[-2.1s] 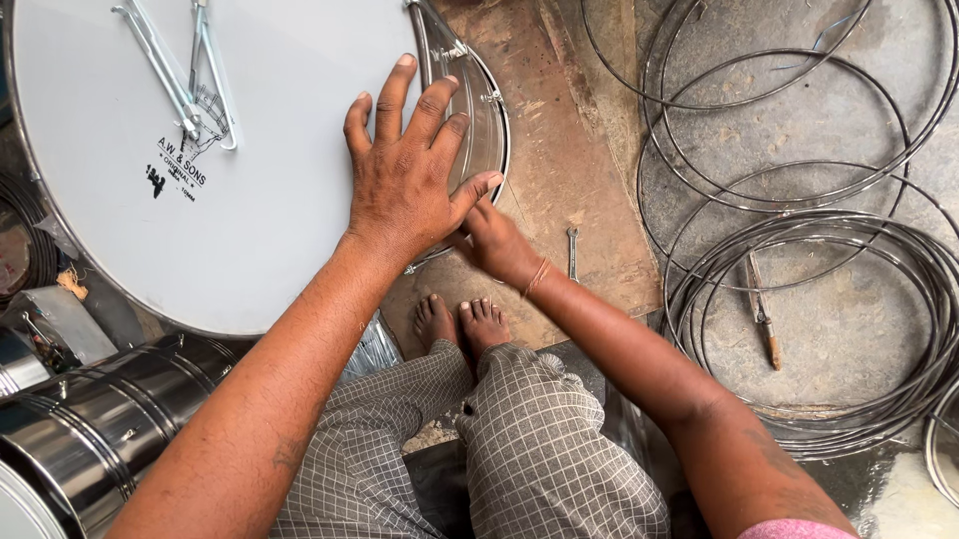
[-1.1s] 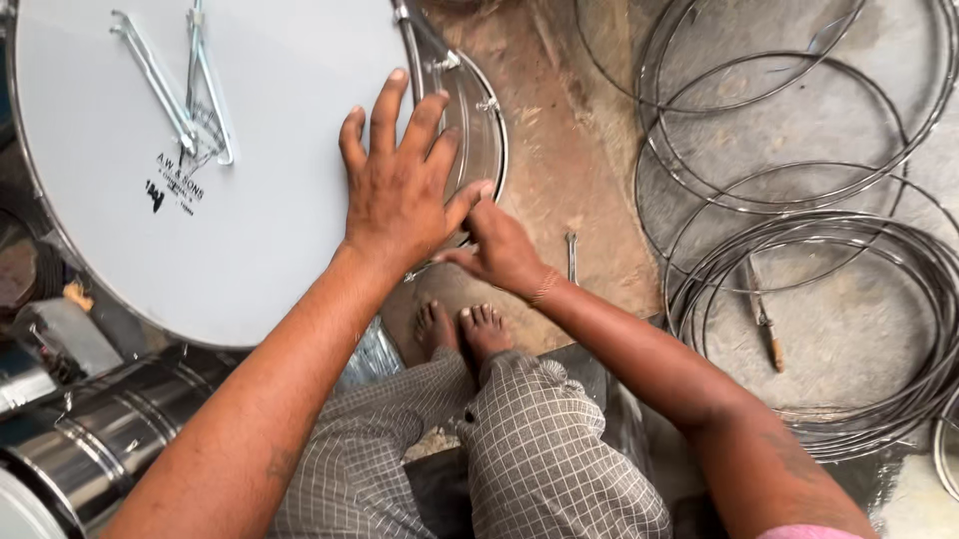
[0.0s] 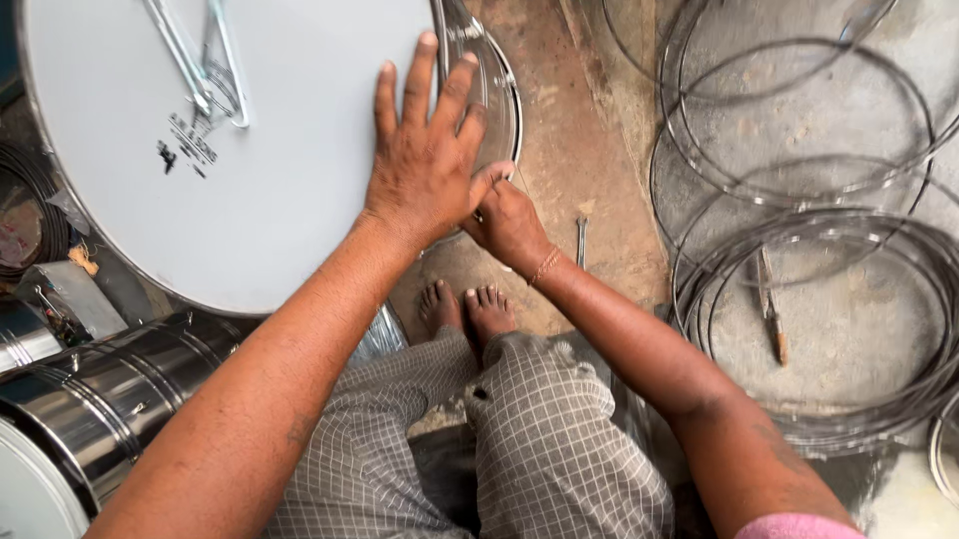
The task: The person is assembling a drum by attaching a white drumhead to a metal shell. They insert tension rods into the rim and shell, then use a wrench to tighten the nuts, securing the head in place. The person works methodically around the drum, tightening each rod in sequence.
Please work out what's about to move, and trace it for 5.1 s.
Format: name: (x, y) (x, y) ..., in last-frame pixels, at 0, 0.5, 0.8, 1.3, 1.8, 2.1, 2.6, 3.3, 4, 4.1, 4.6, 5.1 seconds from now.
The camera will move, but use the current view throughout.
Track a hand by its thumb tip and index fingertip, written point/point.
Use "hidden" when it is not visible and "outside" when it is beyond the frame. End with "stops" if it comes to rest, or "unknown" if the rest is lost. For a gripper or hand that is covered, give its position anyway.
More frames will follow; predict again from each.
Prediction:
metal drum with white drumhead: (243, 112) (246, 107) (230, 107) (239, 119) (206, 125) (189, 165) (148, 227) stops
hooked metal tension rod: (231, 60) (231, 60) (231, 60) (231, 60) (231, 60) (231, 60) (231, 60) (399, 152) (305, 153) (297, 158) (299, 158) (323, 152)
left hand: (507, 169)/(469, 120) (514, 190)/(481, 141) (510, 236)/(467, 197) (512, 230)/(467, 194) (502, 222)/(478, 187) (510, 217)/(480, 172) (201, 253)/(217, 243) (328, 254)/(315, 246) (224, 212)/(230, 224) (220, 214)/(226, 224) (205, 218)/(218, 230) (240, 222)/(248, 233)
right hand: (462, 215)/(472, 191) (462, 220)/(470, 197) (461, 220)/(466, 200) (463, 220)/(466, 204) (483, 214)/(481, 205) (481, 250)/(490, 210) (302, 162)/(301, 123) (219, 215)/(259, 224) (304, 264)/(244, 237) (303, 261)/(248, 241) (311, 255)/(272, 237) (300, 279)/(317, 251)

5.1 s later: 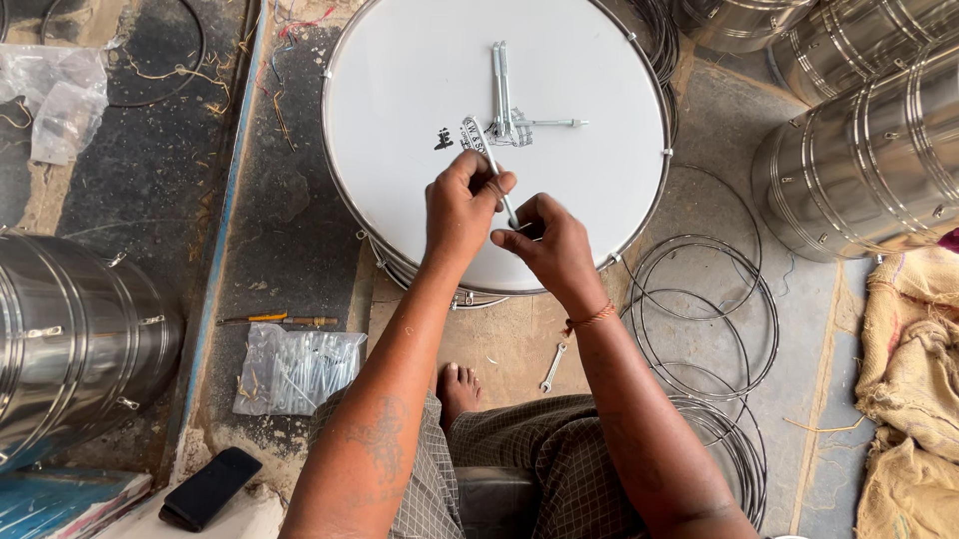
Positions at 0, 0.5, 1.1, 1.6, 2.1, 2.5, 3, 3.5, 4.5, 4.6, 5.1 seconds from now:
metal drum with white drumhead: (496, 135) (496, 135) (496, 135) (489, 132) (508, 134) (485, 101) (485, 101) (485, 101) (513, 86) stops
hooked metal tension rod: (491, 169) (496, 178) (543, 205) (616, 251) (698, 177) (641, 218) (586, 241) (574, 235) hidden hidden hidden
left hand: (515, 175)/(499, 184) (513, 181)/(495, 190) (458, 155)/(444, 165) (311, 130)/(299, 141) (413, 244)/(397, 254) (582, 219)/(564, 223) (600, 183)/(580, 194) (594, 195)/(578, 202) (662, 253)/(643, 204) stops
right hand: (492, 237)/(517, 228) (494, 243)/(507, 234) (524, 232)/(523, 226) (607, 249)/(599, 262) (691, 169)/(679, 186) (625, 220)/(639, 223) (570, 242)/(586, 241) (557, 256)/(573, 239) (553, 250)/(561, 247) (554, 249)/(564, 245) (557, 247)/(572, 243)

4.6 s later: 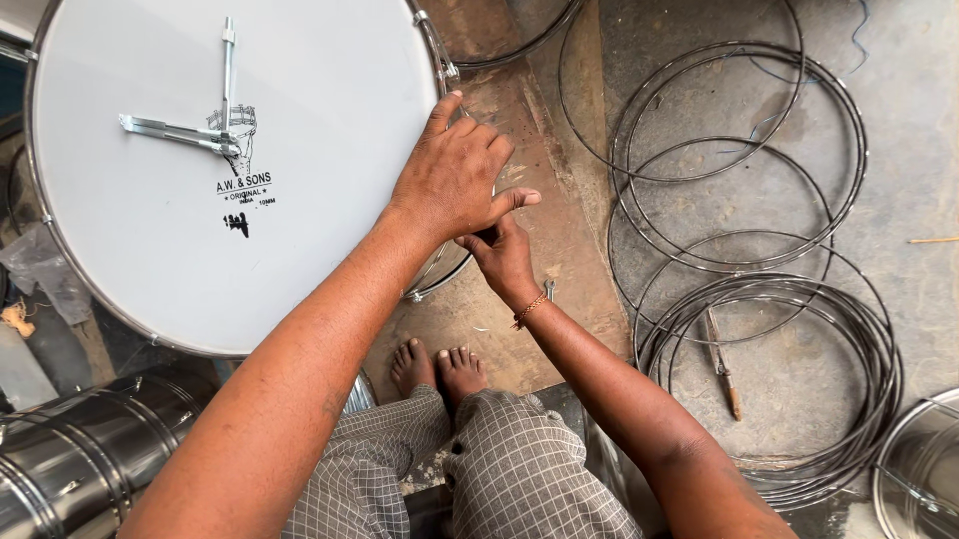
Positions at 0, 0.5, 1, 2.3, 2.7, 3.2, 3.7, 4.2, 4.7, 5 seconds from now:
metal drum with white drumhead: (243, 157) (248, 156) (254, 153) (249, 147) (260, 147) (251, 156) (252, 149) (250, 156) (227, 189) (222, 196)
left hand: (537, 203)/(492, 151) (537, 197)/(488, 153) (537, 196)/(489, 154) (531, 190)/(484, 153) (530, 191)/(486, 158) (520, 209)/(476, 173) (523, 208)/(473, 168) (521, 212)/(469, 181) (479, 194)/(448, 173) (230, 281)/(244, 273)
right hand: (458, 236)/(472, 222) (457, 235)/(471, 220) (454, 236)/(468, 217) (489, 218)/(499, 193) (487, 209)/(490, 189) (453, 232)/(467, 221) (458, 226)/(466, 219) (458, 232)/(465, 212) (512, 261)/(530, 240) (316, 155)/(329, 149)

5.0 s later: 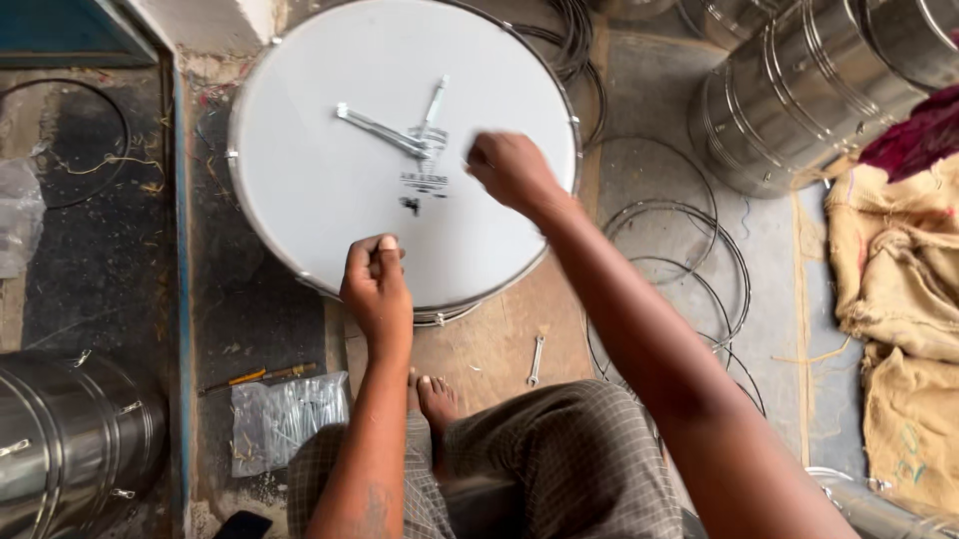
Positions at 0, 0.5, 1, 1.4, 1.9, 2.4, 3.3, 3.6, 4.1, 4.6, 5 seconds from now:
hooked metal tension rod: (382, 127) (398, 131) (405, 205) (382, 199) (375, 200) (402, 206) (399, 210) (399, 208) (406, 212) (397, 209) (397, 209)
left hand: (394, 228)/(398, 227) (380, 201)/(382, 207) (434, 217)/(427, 217) (412, 202)/(403, 208) (401, 200)/(396, 205) (430, 211)/(418, 220) stops
right hand: (473, 162)/(479, 162) (444, 143)/(453, 144) (431, 253)/(439, 227) (430, 257)/(430, 227) (451, 253)/(432, 226) (424, 262)/(440, 240) (413, 269)/(431, 253) stops

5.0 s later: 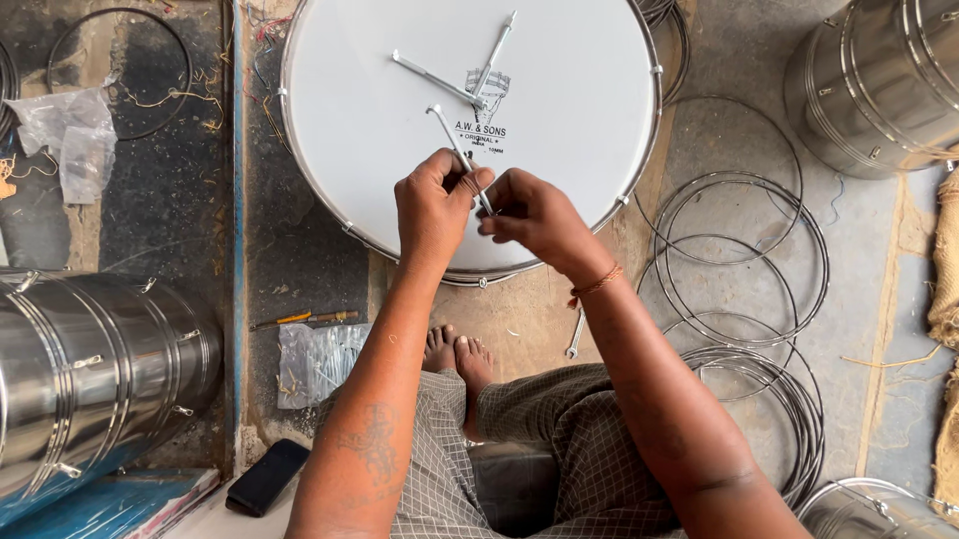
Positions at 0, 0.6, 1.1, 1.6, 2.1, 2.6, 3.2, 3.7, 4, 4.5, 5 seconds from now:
metal drum with white drumhead: (470, 111) (470, 111) (452, 92) (448, 110) (444, 113) (466, 95) (461, 92) (481, 93) (481, 97) (472, 99) (480, 86)
hooked metal tension rod: (463, 162) (521, 178) (614, 199) (679, 111) (584, 224) (572, 224) (565, 215) (574, 209) (571, 211) hidden hidden
left hand: (491, 169)/(474, 180) (510, 188)/(498, 186) (284, 70)/(277, 83) (310, 200)/(295, 205) (557, 251)/(546, 229) (559, 241)/(547, 223) (590, 222)/(560, 213) (583, 213)/(561, 207) (576, 216)/(563, 203) (596, 207)/(592, 169) (671, 230)/(673, 190)
right hand: (475, 231)/(493, 209) (524, 164)/(529, 171) (618, 177)/(617, 190) (683, 100)/(691, 114) (579, 226)/(596, 222) (571, 232)/(586, 221) (572, 227)/(580, 222) (582, 204)/(583, 194) (582, 208)/(586, 198) (593, 218)/(588, 206) (616, 189)/(598, 169)

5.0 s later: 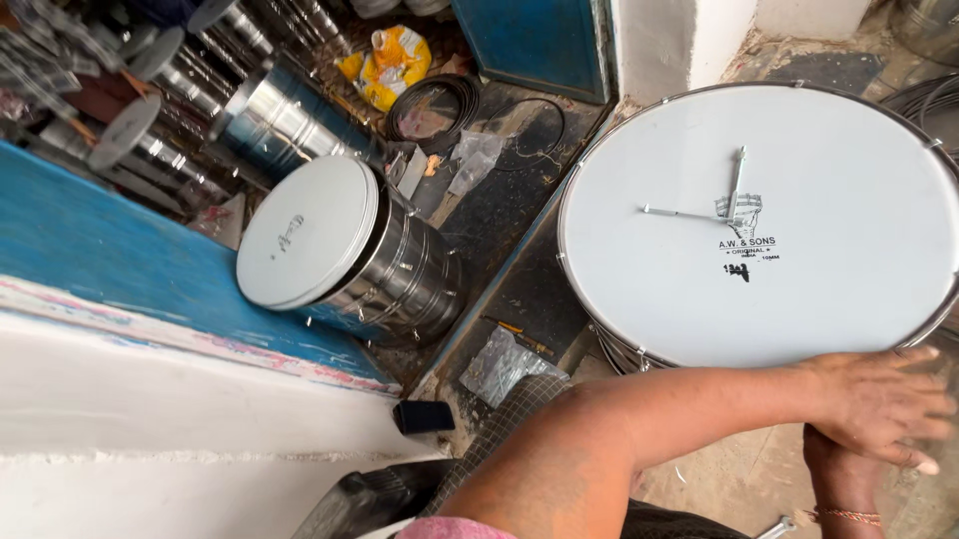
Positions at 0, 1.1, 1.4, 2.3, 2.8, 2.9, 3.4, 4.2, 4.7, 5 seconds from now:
metal drum with white drumhead: (757, 225) (745, 237) (737, 237) (783, 244) (780, 248) (778, 249) (767, 246) (703, 261) (717, 249) (755, 244)
left hand: (935, 474)/outside (875, 482)/(850, 411) (864, 480)/(842, 412) (906, 505)/(913, 444) (901, 508)/(903, 444) (897, 507)/(894, 442) (894, 499)/(914, 434) (852, 494)/(858, 430) (855, 499)/(857, 435) (880, 506)/(902, 448)
right hand: (876, 392)/(862, 361) (749, 412)/(756, 414) (749, 411)/(767, 411) (790, 422)/(813, 423) (798, 425)/(813, 427) (788, 426)/(808, 424) (800, 420)/(832, 425) (741, 424)/(766, 420) (745, 426)/(766, 422) (784, 421)/(822, 412)

